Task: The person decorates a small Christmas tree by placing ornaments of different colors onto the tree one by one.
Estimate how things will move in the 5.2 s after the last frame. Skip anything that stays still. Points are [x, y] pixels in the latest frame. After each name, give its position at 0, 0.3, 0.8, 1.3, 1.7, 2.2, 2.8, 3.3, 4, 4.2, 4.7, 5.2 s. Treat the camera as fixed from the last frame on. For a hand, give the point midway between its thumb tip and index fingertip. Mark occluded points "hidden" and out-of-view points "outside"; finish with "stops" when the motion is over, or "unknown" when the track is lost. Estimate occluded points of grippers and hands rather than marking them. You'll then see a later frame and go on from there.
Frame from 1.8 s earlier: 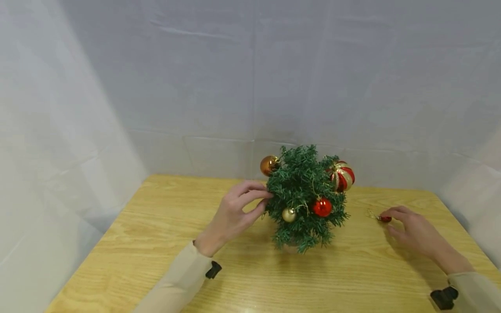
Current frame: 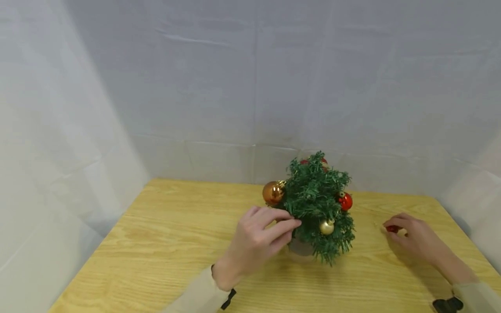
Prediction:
small dark red ball ornament: [392, 229] [400, 233] [396, 235] [381, 240] [366, 241] [344, 247] [325, 250] [316, 251] [316, 252] [316, 252] [316, 253] [321, 253]
left hand: [289, 224] [288, 223] [289, 222] [288, 222] [281, 225] [279, 228] [287, 243] [293, 247] [293, 245] [293, 247] [296, 248] [290, 244]
right hand: [374, 230] [383, 233] [377, 235] [368, 244] [355, 247] [333, 254] [316, 256] [308, 259] stops

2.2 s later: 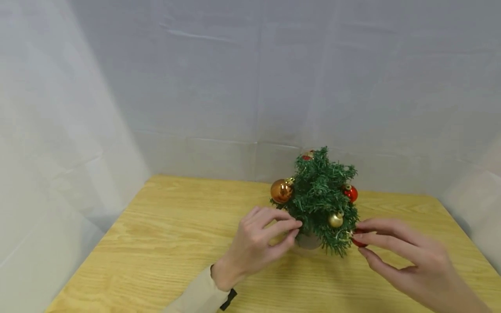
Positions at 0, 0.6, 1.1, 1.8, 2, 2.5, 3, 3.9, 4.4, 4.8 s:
small dark red ball ornament: [360, 239] [342, 243] [335, 245] [335, 246] [335, 246] [335, 248] [338, 246] [351, 252] [352, 257] [353, 257]
left hand: [291, 226] [300, 239] [307, 243] [307, 241] [307, 243] [309, 244] [304, 240] [298, 237] stops
right hand: [351, 246] [334, 250] [327, 254] [327, 253] [327, 253] [327, 255] [327, 253] [322, 252] stops

